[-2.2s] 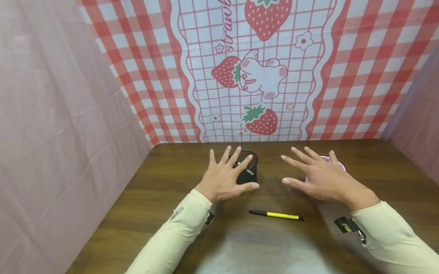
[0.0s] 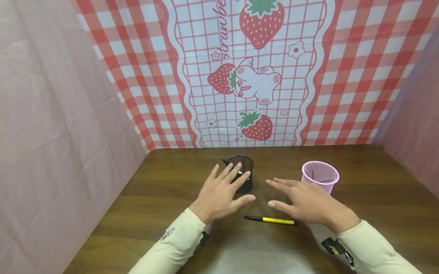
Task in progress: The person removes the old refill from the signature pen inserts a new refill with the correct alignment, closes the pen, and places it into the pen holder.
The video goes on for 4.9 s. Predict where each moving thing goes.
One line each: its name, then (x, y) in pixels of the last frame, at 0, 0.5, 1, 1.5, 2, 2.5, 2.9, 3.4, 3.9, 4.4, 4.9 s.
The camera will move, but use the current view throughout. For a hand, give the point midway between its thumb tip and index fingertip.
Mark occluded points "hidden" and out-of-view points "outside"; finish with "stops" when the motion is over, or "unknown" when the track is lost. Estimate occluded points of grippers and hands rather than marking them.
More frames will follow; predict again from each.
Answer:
yellow pen barrel: (279, 221) (279, 221) (279, 221) (279, 221) (279, 221) (279, 221) (279, 221) (279, 221) (272, 217) (268, 215) (268, 212)
left hand: (255, 183) (256, 188) (255, 187) (256, 190) (258, 191) (264, 194) (264, 192) (263, 193) stops
right hand: (271, 192) (271, 197) (272, 201) (273, 202) (273, 203) (273, 205) (274, 209) (274, 216) (275, 221) (277, 220) (279, 215)

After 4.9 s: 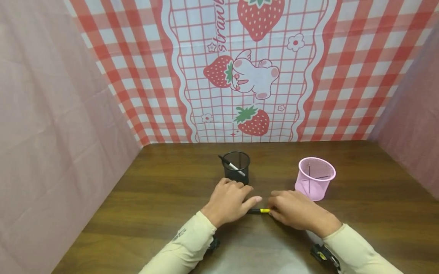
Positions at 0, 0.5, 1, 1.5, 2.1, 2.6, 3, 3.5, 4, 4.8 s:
yellow pen barrel: (266, 211) (268, 200) (271, 194) (271, 191) (269, 189) (270, 188) (272, 189) stops
black pen grip section: (254, 211) (258, 198) (252, 192) (249, 190) stops
right hand: (275, 212) (275, 202) (274, 197) (271, 192) stops

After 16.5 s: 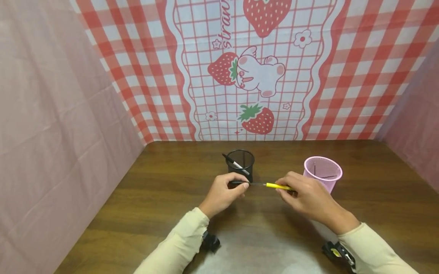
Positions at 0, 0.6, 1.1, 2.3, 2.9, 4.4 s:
yellow pen barrel: (279, 186) (281, 186) (282, 188) (279, 196) (279, 199) (278, 206)
thin pen refill: (257, 184) (258, 183) (258, 184) (260, 185) (261, 188) (264, 190)
right hand: (280, 187) (283, 188) (284, 189) (284, 199) (284, 202) (284, 204)

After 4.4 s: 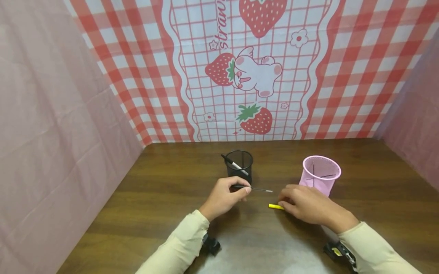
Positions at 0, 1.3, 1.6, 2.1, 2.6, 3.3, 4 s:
right hand: (283, 204) (275, 196) (275, 195) (273, 193) (269, 191) (266, 191) (265, 195)

